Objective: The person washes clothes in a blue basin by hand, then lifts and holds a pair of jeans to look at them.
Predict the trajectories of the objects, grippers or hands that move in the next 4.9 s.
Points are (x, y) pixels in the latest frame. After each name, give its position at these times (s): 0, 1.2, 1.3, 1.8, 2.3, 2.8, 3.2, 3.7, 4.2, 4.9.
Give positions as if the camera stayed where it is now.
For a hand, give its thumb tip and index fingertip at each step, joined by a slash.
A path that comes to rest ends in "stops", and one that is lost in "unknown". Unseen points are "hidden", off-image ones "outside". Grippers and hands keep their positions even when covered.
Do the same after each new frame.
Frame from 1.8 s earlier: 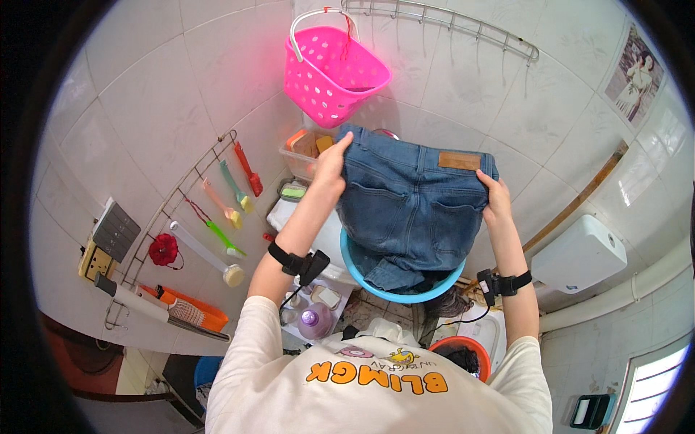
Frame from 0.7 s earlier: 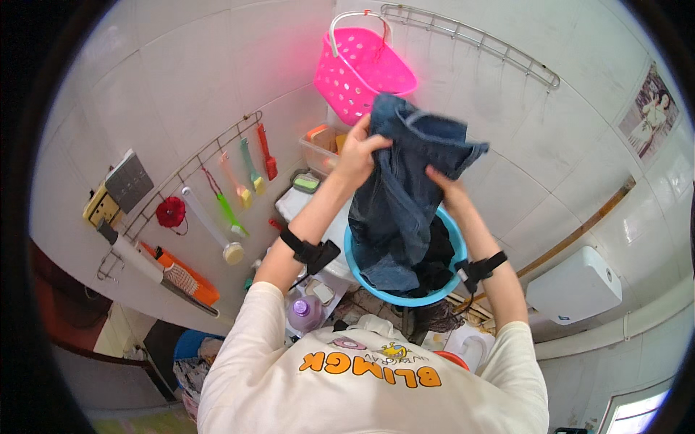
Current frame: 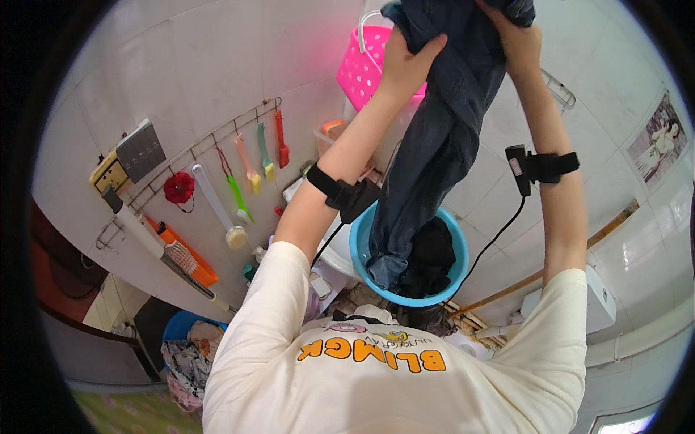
blue denim jeans: (445, 119) (419, 203) (415, 205) (428, 163) (434, 148) (463, 136) (458, 182) (432, 202) (438, 152) (462, 141)
left hand: (442, 43)/(427, 23) (397, 187)/(405, 173) (397, 187)/(406, 168) (415, 132)/(416, 125) (439, 92)/(439, 93) (476, 104)/(457, 96) (431, 147)/(434, 148) (430, 188)/(429, 163) (422, 120)/(428, 108) (449, 87)/(453, 82)
right hand: (480, 7)/(491, 11) (460, 174)/(456, 164) (460, 185)/(447, 182) (476, 136)/(463, 131) (473, 90)/(477, 86) (493, 69)/(509, 78) (510, 141)/(499, 144) (470, 198)/(465, 190) (482, 125)/(483, 117) (532, 102)/(524, 102)

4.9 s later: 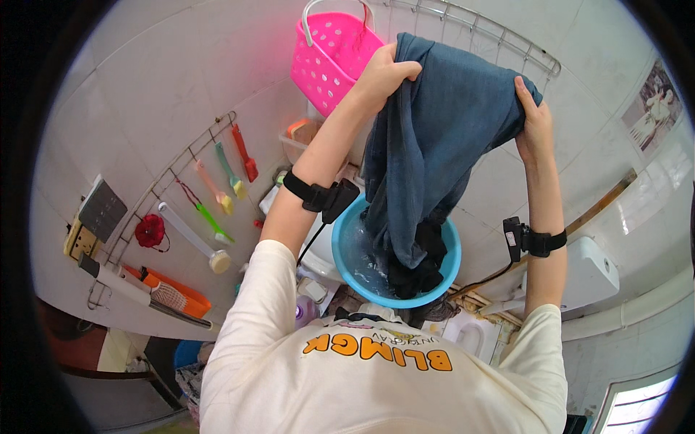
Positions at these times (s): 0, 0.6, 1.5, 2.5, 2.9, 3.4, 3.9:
blue denim jeans: (437, 130) (399, 206) (407, 210) (382, 241) stops
left hand: (414, 70)/(418, 63) (371, 186)/(373, 170) (412, 172)/(411, 163) (379, 272)/(389, 217) (386, 285)/(383, 233) (383, 284)/(380, 237) (381, 269)/(386, 226)
right hand: (516, 76)/(506, 76) (453, 192)/(446, 186) (445, 197)/(458, 183) (399, 265)/(407, 226) (401, 291)/(396, 240) (396, 294)/(392, 246) (406, 274)/(402, 232)

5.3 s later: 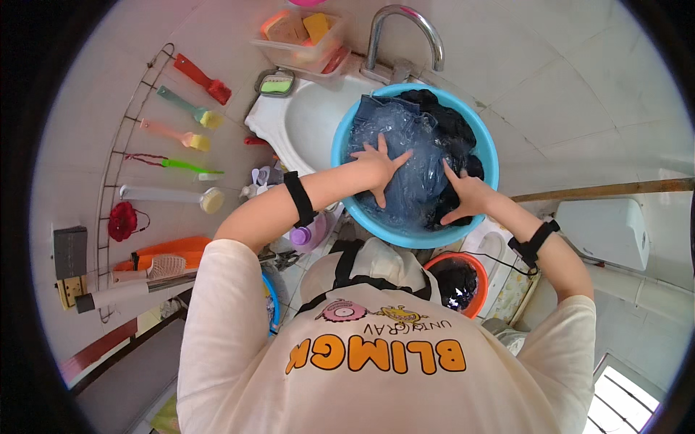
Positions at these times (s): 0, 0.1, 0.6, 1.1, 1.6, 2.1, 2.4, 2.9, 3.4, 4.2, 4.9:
blue denim jeans: (402, 161) (402, 163) (402, 166) (405, 161) (401, 162) (402, 159) (396, 161) (395, 168) (397, 165) (395, 161) (375, 155)
light blue plastic basin: (415, 166) (415, 166) (415, 166) (415, 166) (415, 166) (415, 166) (415, 166) (415, 166) (413, 166) (413, 171) (382, 171)
black garment: (454, 136) (454, 136) (454, 136) (454, 136) (454, 136) (454, 136) (456, 140) (451, 151) (440, 142) stops
left hand: (380, 211)/(408, 151) (377, 210)/(410, 152) (386, 196)/(407, 146) (380, 184)/(396, 117) (373, 194)/(387, 137) (388, 186)/(392, 142) (406, 164)/(430, 105) (407, 163)/(424, 112) (404, 184)/(401, 124) (393, 211)/(407, 155) (369, 211)/(385, 145)
right hand: (446, 223)/(452, 157) (443, 224)/(446, 156) (444, 219)/(442, 172) (428, 185)/(457, 143) (417, 198)/(436, 174) (422, 197)/(447, 159) (424, 181)/(444, 116) (418, 183)/(433, 123) (466, 166)/(479, 143) (483, 187)/(492, 158) (468, 173)/(475, 138)

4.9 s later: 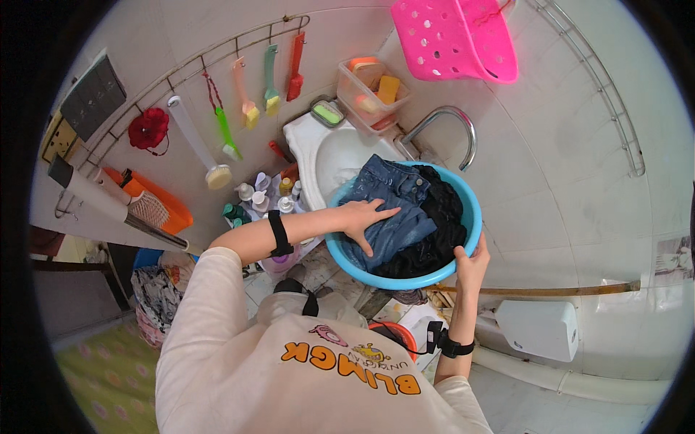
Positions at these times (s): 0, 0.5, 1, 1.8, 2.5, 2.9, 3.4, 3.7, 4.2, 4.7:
blue denim jeans: (389, 212) (384, 206) (380, 206) (372, 202) (373, 201) (371, 200) (368, 199) stops
light blue plastic basin: (403, 225) (394, 215) (390, 210) (388, 209) (390, 212) (388, 210) (384, 205) (388, 207) (392, 209) (400, 216)
left hand: (365, 254)/(400, 207) (363, 251)/(393, 207) (358, 248)/(383, 206) (355, 248)/(373, 203) (354, 247)/(373, 204) (352, 247)/(372, 205) (350, 244)/(369, 205) stops
right hand: (458, 249)/(471, 226) (456, 236)/(468, 212) (453, 222)/(463, 202) (441, 216)/(460, 192) (441, 219)/(463, 196) (439, 216)/(457, 192) (433, 208)/(457, 186) (434, 209)/(457, 185) (433, 211)/(456, 187) (428, 212)/(454, 190)

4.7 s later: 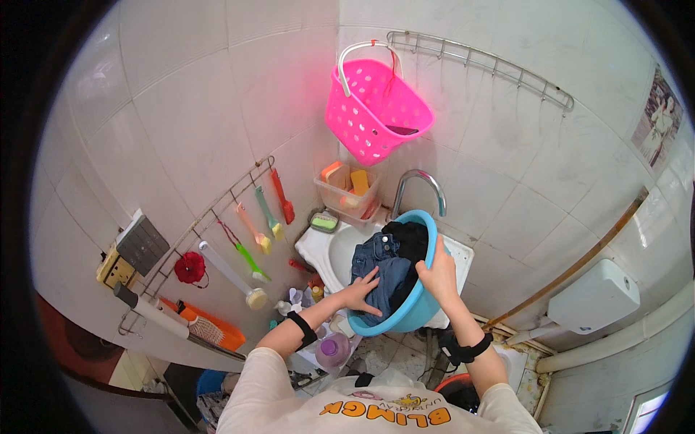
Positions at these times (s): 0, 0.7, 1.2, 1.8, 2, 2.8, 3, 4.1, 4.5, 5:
blue denim jeans: (380, 273) (379, 274) (377, 273) (375, 274) (375, 273) (373, 272) (374, 272) (377, 278) (410, 284) (408, 292)
light blue plastic basin: (397, 273) (401, 275) (403, 275) (399, 277) (400, 278) (401, 276) (401, 276) (408, 280) (431, 296) (430, 300)
left hand: (377, 316)/(381, 279) (377, 317)/(379, 280) (375, 317)/(378, 281) (374, 318)/(376, 281) (374, 318)/(375, 283) (373, 316)/(376, 281) (373, 316)/(375, 281) (385, 323)/(383, 283) (409, 324)/(418, 290) (386, 271)/(375, 258)
right hand: (423, 262)/(436, 235) (419, 265)/(435, 239) (417, 265)/(438, 239) (414, 269)/(432, 240) (414, 269)/(433, 241) (412, 268)/(435, 239) (414, 266)/(436, 239) (443, 278)/(459, 247) (478, 319)/(489, 297) (477, 312)/(487, 299)

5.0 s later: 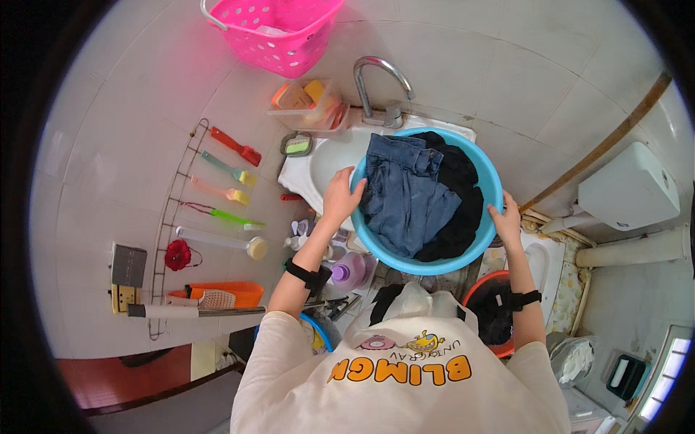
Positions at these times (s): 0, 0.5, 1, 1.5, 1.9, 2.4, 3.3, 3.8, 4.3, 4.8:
left hand: (365, 180)/(352, 169) (361, 193)/(359, 207) (363, 200)/(361, 205) (363, 142)/(354, 141) (391, 136)/(376, 125) (388, 124)/(377, 125) (391, 124)/(384, 124) stops
right hand: (489, 207)/(500, 189) (493, 193)/(501, 181) (492, 189)/(500, 175) (481, 173)/(491, 163) (481, 170)/(488, 162) (480, 158)/(489, 156) stops

